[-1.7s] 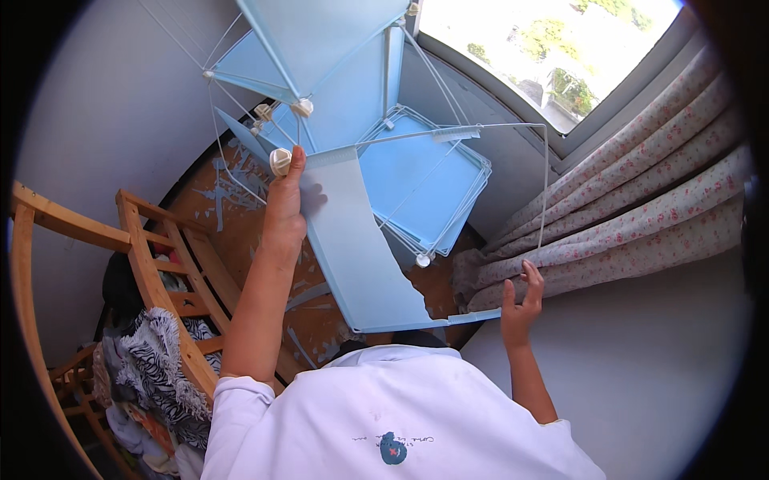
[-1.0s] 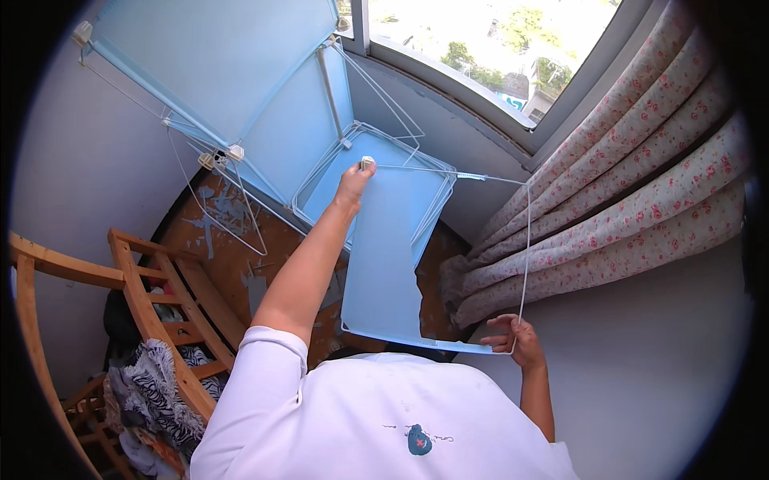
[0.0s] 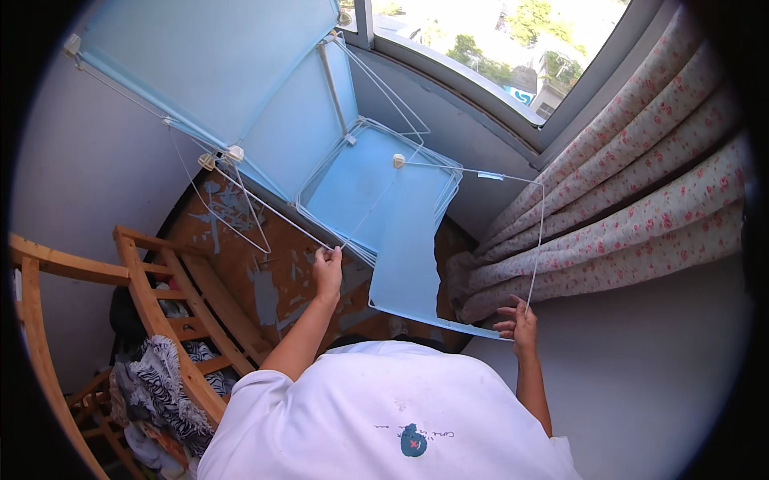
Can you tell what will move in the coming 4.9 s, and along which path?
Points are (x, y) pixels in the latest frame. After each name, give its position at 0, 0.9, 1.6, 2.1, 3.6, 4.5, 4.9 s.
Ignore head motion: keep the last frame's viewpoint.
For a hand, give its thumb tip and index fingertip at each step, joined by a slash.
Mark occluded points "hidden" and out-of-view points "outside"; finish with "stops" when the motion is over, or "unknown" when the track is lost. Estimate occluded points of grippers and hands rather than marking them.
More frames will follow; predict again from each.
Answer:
broken light-blue wire-framed panel: (457, 248) (531, 232) (477, 231) (440, 222) (383, 192) stops
left hand: (334, 247)/(330, 247) (324, 239)/(340, 247) (323, 239)/(339, 247) (329, 240)/(342, 244) (343, 243)/(349, 244) (210, 336)/(231, 311) (186, 307)/(207, 291)
right hand: (521, 302)/(510, 298) (562, 310)/(540, 305) (515, 278)/(505, 273) (464, 291)/(456, 286) (394, 246)/(395, 241) (306, 287)/(305, 290) (190, 295)/(193, 291)

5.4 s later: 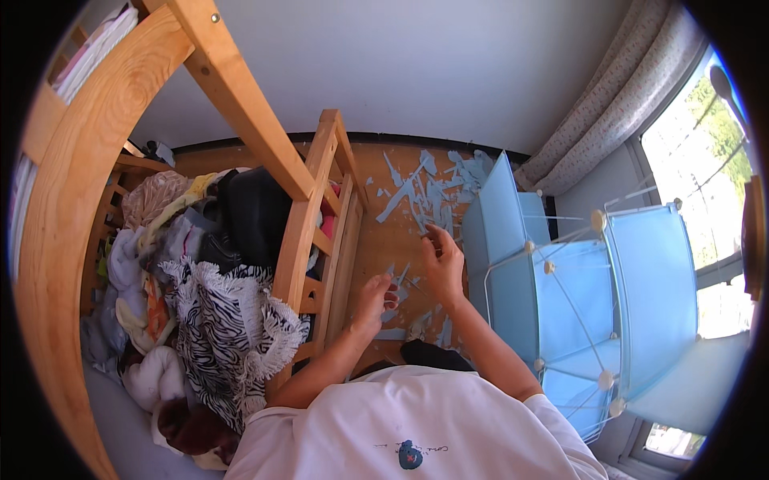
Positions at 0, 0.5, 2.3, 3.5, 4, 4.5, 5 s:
left hand: (387, 276)/(392, 278) (389, 181)/(396, 187) (295, 111)/(300, 113) (176, 132)/(179, 135) (153, 145)/(152, 151) (132, 148)/(131, 152) (118, 155)/(117, 159)
right hand: (429, 243)/(429, 230) (419, 150)/(417, 148) (319, 84)/(320, 87) (234, 103)/(236, 106) (193, 117)/(196, 119) (175, 121)/(178, 122) (153, 137)/(155, 138)

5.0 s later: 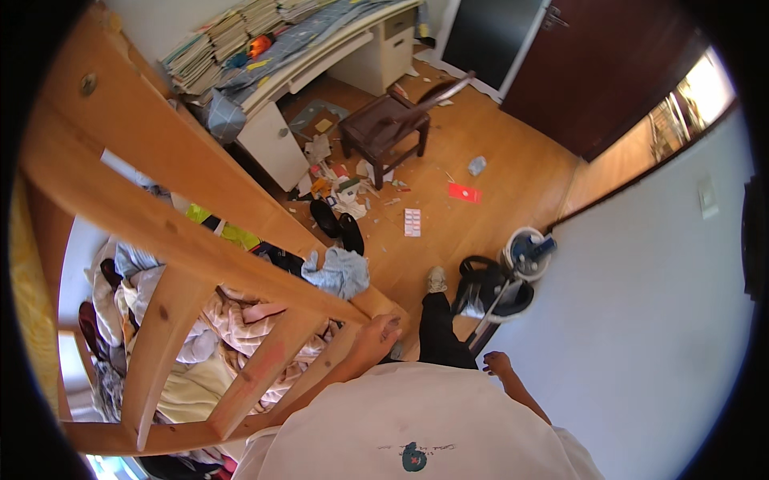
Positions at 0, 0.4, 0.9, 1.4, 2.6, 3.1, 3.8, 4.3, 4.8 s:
black oblong plastic case: hidden hidden hidden hidden hidden hidden hidden (511, 295) (519, 325)
left hand: (399, 331)/(396, 317) (421, 255)/(413, 249) (412, 213)/(406, 215) (440, 116)/(438, 116) (513, 238)/(515, 243) (509, 286)/(513, 292) (508, 307)/(513, 305) (506, 290)/(516, 289) (539, 308)/(527, 334)
right hand: (484, 359)/(482, 360) (509, 271)/(506, 272) (482, 169)/(478, 171) (525, 243)/(523, 243) (417, 259)/(417, 261) (416, 188)/(413, 192) (412, 188)/(411, 190) (429, 216)/(427, 219) (511, 306)/(495, 327)

